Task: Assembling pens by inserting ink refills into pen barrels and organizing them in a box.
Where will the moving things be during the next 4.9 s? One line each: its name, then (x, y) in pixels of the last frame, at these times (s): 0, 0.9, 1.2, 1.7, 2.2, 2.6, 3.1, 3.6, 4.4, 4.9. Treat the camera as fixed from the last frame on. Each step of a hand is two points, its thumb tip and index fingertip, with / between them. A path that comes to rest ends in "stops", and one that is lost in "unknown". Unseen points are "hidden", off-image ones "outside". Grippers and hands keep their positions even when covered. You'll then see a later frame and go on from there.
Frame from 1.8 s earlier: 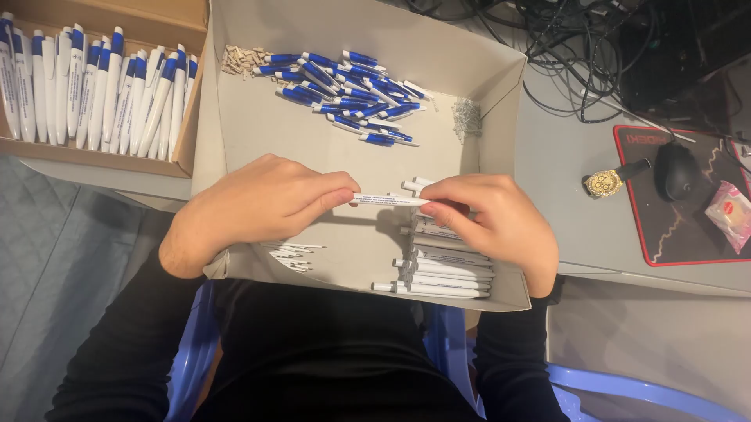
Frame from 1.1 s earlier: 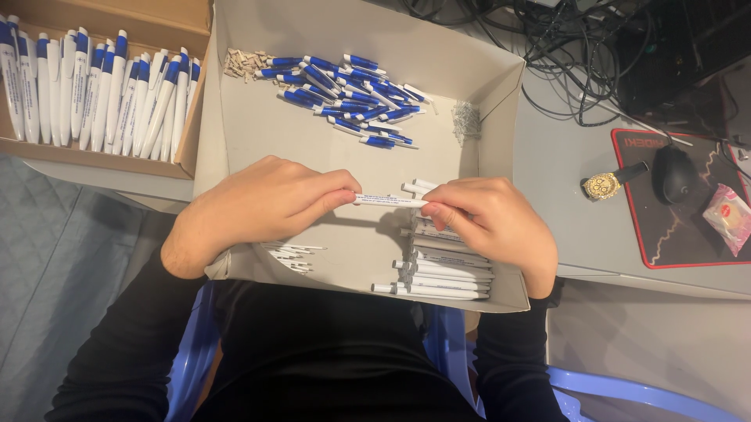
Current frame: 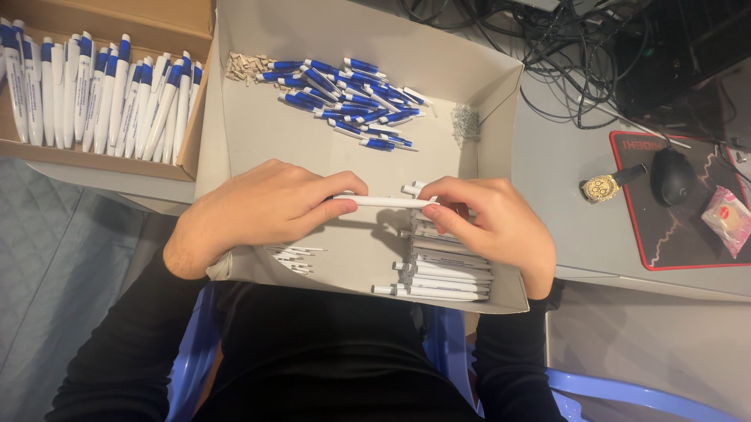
left hand: (351, 207)/(362, 203) (351, 209)/(362, 205) (352, 221)/(357, 208) (351, 216)/(358, 205) (351, 208)/(362, 212) (351, 207)/(363, 207) (352, 224)/(358, 202) (354, 215)/(362, 209) (356, 234)/(359, 208) (351, 231)/(355, 205)
right hand: (432, 208)/(417, 209) (430, 204)/(419, 220) (429, 204)/(428, 227) (434, 199)/(432, 226) (432, 206)/(416, 209) (433, 205)/(423, 224) (427, 205)/(441, 240) (429, 208)/(429, 230) (422, 217)/(416, 225) (422, 216)/(431, 241)

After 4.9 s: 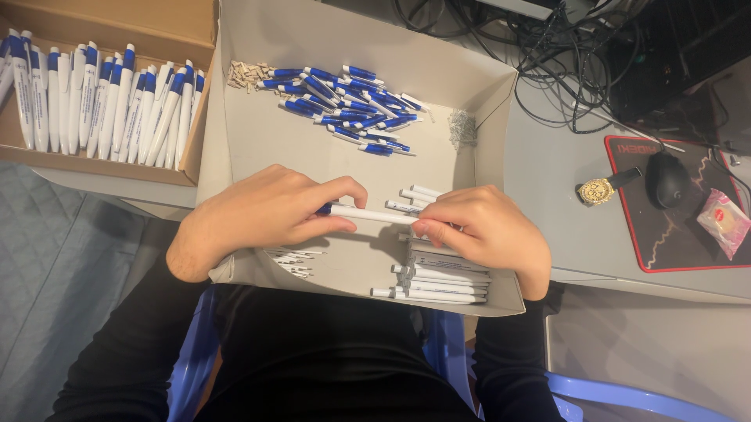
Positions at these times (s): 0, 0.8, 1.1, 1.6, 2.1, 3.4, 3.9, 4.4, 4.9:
left hand: (349, 234)/(353, 209) (349, 220)/(364, 222) (348, 217)/(359, 224) (351, 235)/(355, 213) (351, 221)/(366, 219) (349, 227)/(362, 224) (350, 220)/(342, 234) (348, 241)/(355, 218) (347, 227)/(356, 228)
right hand: (419, 219)/(428, 243) (414, 233)/(416, 235) (418, 226)/(414, 233) (419, 222)/(427, 245) (417, 225)/(416, 237) (416, 220)/(433, 251) (409, 242)/(409, 237) (416, 231)/(427, 252) (416, 230)/(423, 244)

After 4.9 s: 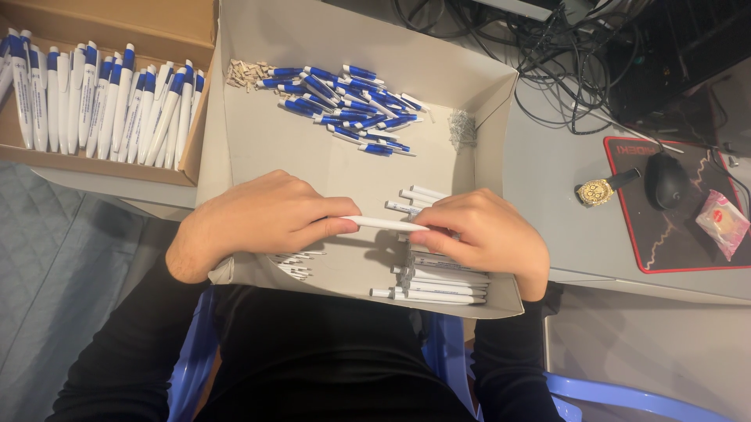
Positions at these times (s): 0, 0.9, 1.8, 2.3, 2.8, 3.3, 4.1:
white pen with blue top: (360, 220) (375, 202) (349, 188) (198, 66) (78, 54) (94, 64) (130, 104)
left hand: (347, 227)/(356, 228) (344, 207)/(356, 201) (332, 193)/(334, 169) (155, 9)/outside outside/(62, 2) (112, 23)/(81, 24) (119, 21)/(136, 9)
right hand: (416, 230)/(423, 245) (424, 216)/(430, 230) (418, 223)/(416, 232) (435, 220)/(423, 224) (431, 224)/(418, 232) stops

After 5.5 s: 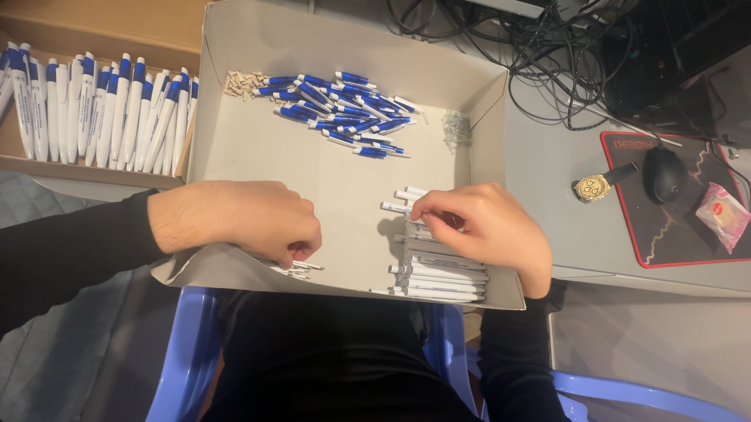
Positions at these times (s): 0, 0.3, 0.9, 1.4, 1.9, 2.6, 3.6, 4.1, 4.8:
thin white ink refill: hidden hidden hidden (300, 263) (322, 209) (345, 190) (349, 198) (347, 196) (334, 189)
small metal spring: hidden hidden hidden hidden hidden (393, 192) (378, 198) (373, 196) (362, 188)
left hand: (279, 263)/(286, 259) (286, 261)/(289, 258) (288, 262)/(289, 260) (288, 246)/(281, 256) (320, 211)/(322, 213) (345, 192)/(359, 184) (356, 205)/(362, 197) (352, 201)/(361, 192) (339, 194)/(363, 180)
right hand: (432, 215)/(420, 221) (464, 185)/(443, 180) (439, 124)/(431, 119) (421, 118)/(443, 122) (440, 122)/(454, 124) (410, 202)/(417, 204) (392, 199)/(399, 206) (387, 200)/(378, 197) (426, 185)/(423, 183)

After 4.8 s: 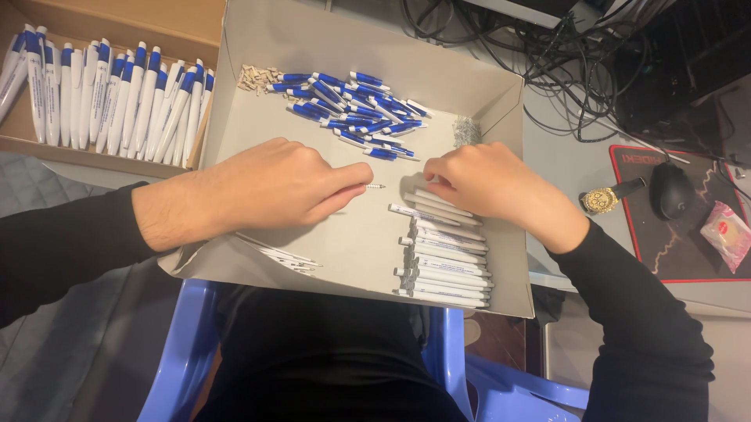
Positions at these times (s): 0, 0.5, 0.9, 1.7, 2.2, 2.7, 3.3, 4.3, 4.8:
thin white ink refill: (346, 185) (343, 184) (345, 183) (349, 180) (365, 185) hidden hidden hidden hidden
white pen barrel: (446, 203) (444, 200) (442, 195) (423, 197) (410, 202) (388, 202) (382, 211) stops
left hand: (351, 190)/(375, 177) (349, 189)/(369, 175) (351, 186)/(363, 177) (350, 186)/(356, 181) (354, 182)/(373, 164) (338, 91)/(369, 79) (253, 70)/(271, 64) (247, 67)/(244, 77) (261, 61)/(256, 64)
right hand: (436, 186)/(433, 183) (435, 195)/(435, 193) (439, 192)/(437, 189) (412, 197)/(408, 193) (400, 202)/(396, 198) (394, 210)/(391, 196) (389, 216)/(382, 206) (389, 217)/(389, 211) (391, 213)/(388, 209)

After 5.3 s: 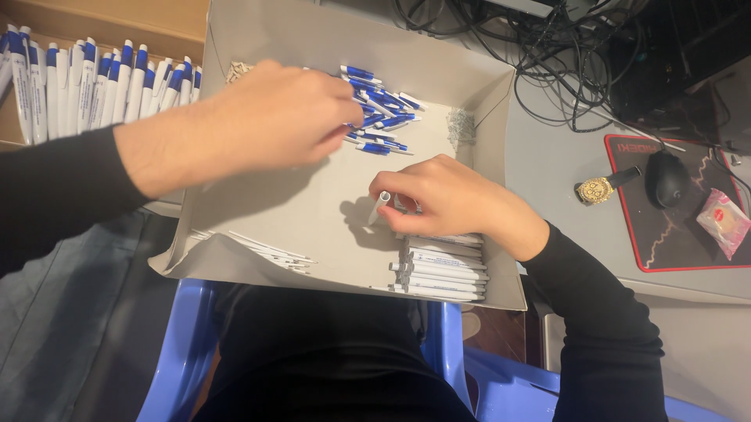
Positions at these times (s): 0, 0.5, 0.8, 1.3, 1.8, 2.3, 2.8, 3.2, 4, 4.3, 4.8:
small beige plastic click piece: hidden (385, 155) (389, 162) (387, 186) (387, 190) (387, 195) (385, 197) (384, 199) stops
left hand: (339, 128)/(336, 132) (378, 151)/(391, 165) (381, 157)/(392, 171) (383, 179)/(382, 195) (381, 183)/(380, 198) (380, 188)/(384, 196) (377, 195)/(378, 205) (372, 199)/(382, 196) (315, 41)/(325, 43) (322, 49)/(336, 65) (332, 47)/(332, 61)
right hand: (386, 208)/(384, 203) (388, 207)/(383, 207) (387, 208)/(380, 207) (386, 211)/(379, 206) (385, 211)/(383, 209) (384, 212)/(384, 210) (383, 214)/(389, 216) (386, 212)/(400, 218) (383, 211)/(389, 215) (383, 212)/(388, 216) (383, 213)/(382, 217)

